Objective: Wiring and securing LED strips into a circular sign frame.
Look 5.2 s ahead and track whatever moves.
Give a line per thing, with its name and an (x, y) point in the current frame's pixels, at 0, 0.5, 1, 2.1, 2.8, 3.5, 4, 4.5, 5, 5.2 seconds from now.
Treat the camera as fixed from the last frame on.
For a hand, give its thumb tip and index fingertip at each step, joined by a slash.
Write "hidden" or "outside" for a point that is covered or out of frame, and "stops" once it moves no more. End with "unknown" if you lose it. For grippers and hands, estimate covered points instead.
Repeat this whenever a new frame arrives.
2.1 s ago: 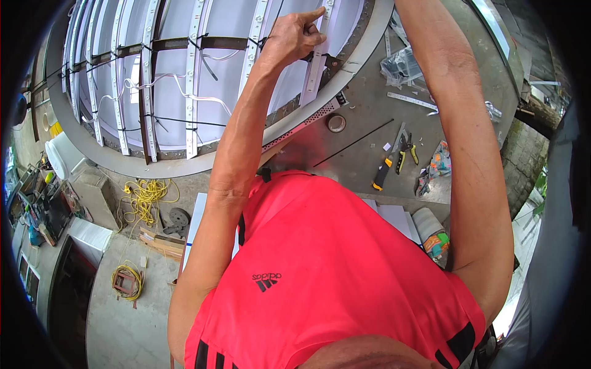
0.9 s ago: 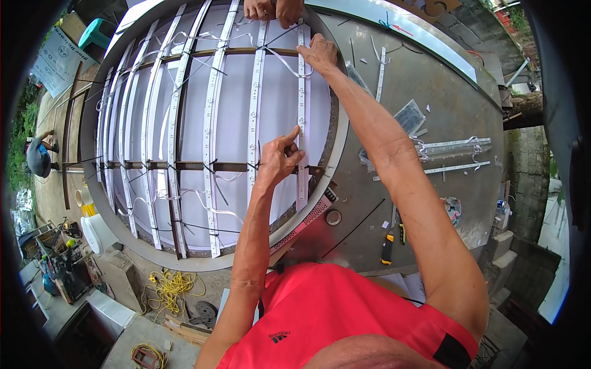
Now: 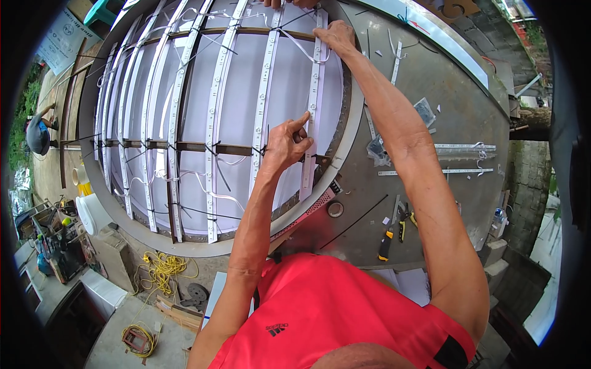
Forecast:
white LED strip: (314, 95) (313, 96) (308, 100) (301, 95) (303, 98) (304, 99) (302, 93) (308, 86) (312, 88) (308, 90)
left hand: (309, 140)/(307, 115) (308, 141)/(305, 115) (303, 114)/(293, 104) (320, 121)/(300, 102) (323, 132)/(301, 105) (324, 123)/(315, 123) (322, 116)/(295, 91) (309, 110)/(302, 95) (314, 108)/(310, 91) (309, 110)/(304, 91)
right hand: (315, 33)/(327, 33) (315, 33)/(326, 34) (331, 52)/(327, 51) (319, 46)/(324, 54) (312, 48)/(316, 55) (317, 46)/(316, 54) (307, 45)/(318, 43) (310, 41)/(319, 45) (311, 39)/(314, 39) (304, 36)/(308, 37)

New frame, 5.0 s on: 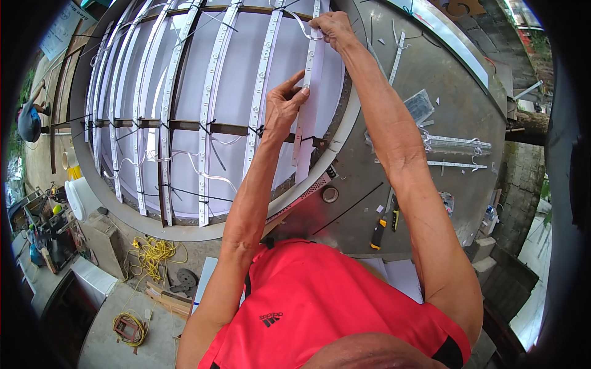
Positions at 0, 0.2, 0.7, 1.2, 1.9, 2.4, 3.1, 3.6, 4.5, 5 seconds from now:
white LED strip: (308, 70) (304, 72) (306, 73) (310, 72) (304, 88) (311, 99) (326, 73) (324, 73) (315, 74) (299, 95)
left hand: (310, 91)/(306, 73) (305, 92)/(300, 73) (306, 94)/(301, 77) (311, 96)/(302, 84) (319, 95)/(312, 100) (321, 93)/(314, 101) (326, 95)/(312, 94) (324, 97)/(312, 99) (320, 96)/(300, 88) (291, 122)/(282, 108)
right hand: (309, 22)/(312, 23) (302, 19)/(306, 20) (312, 19)/(314, 23) (319, 22)/(325, 22) (316, 20)/(322, 25) (325, 69)/(323, 76) (329, 73)/(323, 71) (315, 59)/(318, 61) (316, 54)/(316, 51) (315, 60)/(306, 59)

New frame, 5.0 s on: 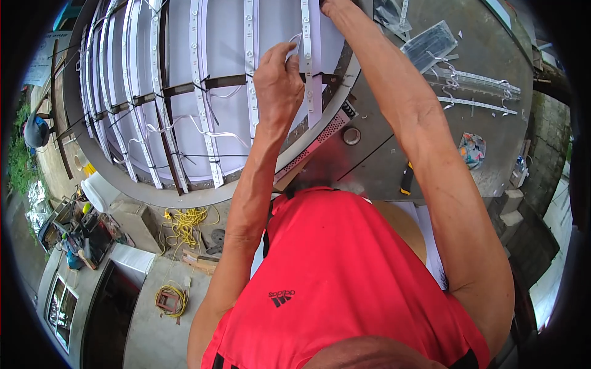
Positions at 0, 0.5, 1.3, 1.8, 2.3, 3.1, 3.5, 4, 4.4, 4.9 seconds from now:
white LED strip: (307, 32) (305, 33) (316, 41) (326, 29) (329, 31) (325, 28) (326, 28) (319, 16) (306, 16) (282, 22)
thin white wire: (295, 42) (280, 50) stops
left hand: (297, 59)/(285, 45) (299, 96)/(289, 83) (312, 82)/(314, 77) (313, 82)/(319, 77) (312, 83)/(317, 77) (314, 107)/(313, 95) (310, 103)/(311, 88) (313, 100)/(315, 85) (308, 94)/(313, 89) (297, 100)/(299, 93)

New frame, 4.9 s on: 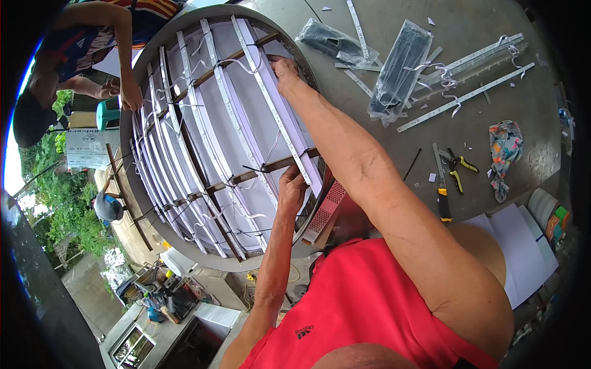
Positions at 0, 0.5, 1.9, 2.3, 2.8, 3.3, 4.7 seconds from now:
white LED strip: (273, 109) (286, 117) (308, 106) (318, 95) (317, 93) (298, 102) (288, 102)
left hand: (309, 170)/(310, 163) (310, 164)/(312, 157) (316, 168)/(320, 156) (314, 184)/(317, 171) (319, 180)/(321, 166) (316, 179)/(319, 164) (316, 174)/(316, 154)
right hand: (269, 63)/(267, 59) (271, 55)/(266, 61) (290, 51)/(284, 60) (290, 53)/(285, 62) (292, 54)/(285, 60) (284, 61)/(280, 62) (277, 54)/(271, 60)

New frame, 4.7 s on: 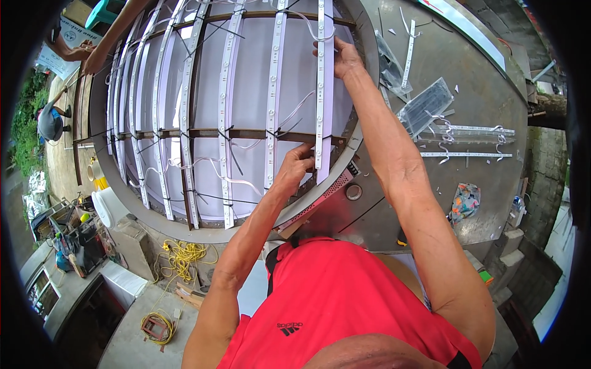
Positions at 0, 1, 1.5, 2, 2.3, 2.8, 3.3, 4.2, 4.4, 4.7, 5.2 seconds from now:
white LED strip: (320, 83) (343, 86) (340, 83) (339, 85) (335, 95) (333, 90) (329, 86) (329, 98) (333, 98) (330, 95) (338, 101)
left hand: (317, 161)/(321, 143) (322, 136)/(331, 137) (321, 134)/(334, 136) (319, 136)/(330, 139) (310, 158)/(307, 150) (316, 133)/(316, 121) (332, 124)/(321, 112) (337, 113)/(324, 118) (341, 113)/(328, 120) (335, 119)/(318, 118) (314, 159)/(315, 153)
right hand: (332, 37)/(322, 38) (345, 36)/(336, 37) (344, 45)/(330, 64) (339, 55)/(327, 69) (339, 56)/(330, 68) (332, 57)/(325, 67) (320, 62)/(319, 68) (323, 60)/(321, 69) (326, 61)/(324, 69) stops

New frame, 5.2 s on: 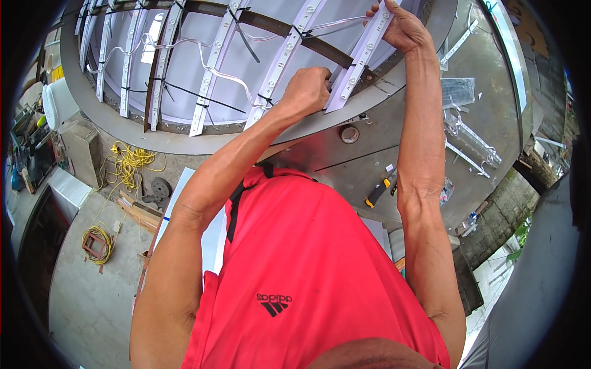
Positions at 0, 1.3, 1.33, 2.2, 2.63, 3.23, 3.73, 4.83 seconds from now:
white LED strip: (374, 39) (371, 47) (371, 47) (370, 45) (360, 42) (357, 38) (353, 62) (353, 62)
thin white wire: (340, 21) (340, 21) (340, 21) (340, 21) (334, 64) (343, 65) (342, 72) (326, 60)
left hand: (325, 84)/(326, 78) (314, 92)/(318, 85) (314, 92)/(319, 85) (323, 82)/(330, 92) (335, 88)/(338, 94) (348, 87)/(345, 95) (340, 91)/(345, 96) (317, 71)/(322, 63)
right hand: outside/(378, 1) outside outside outside/(385, 1) outside/(380, 1) outside/(385, 3) (411, 1)/(404, 10) (387, 189)/(391, 189)

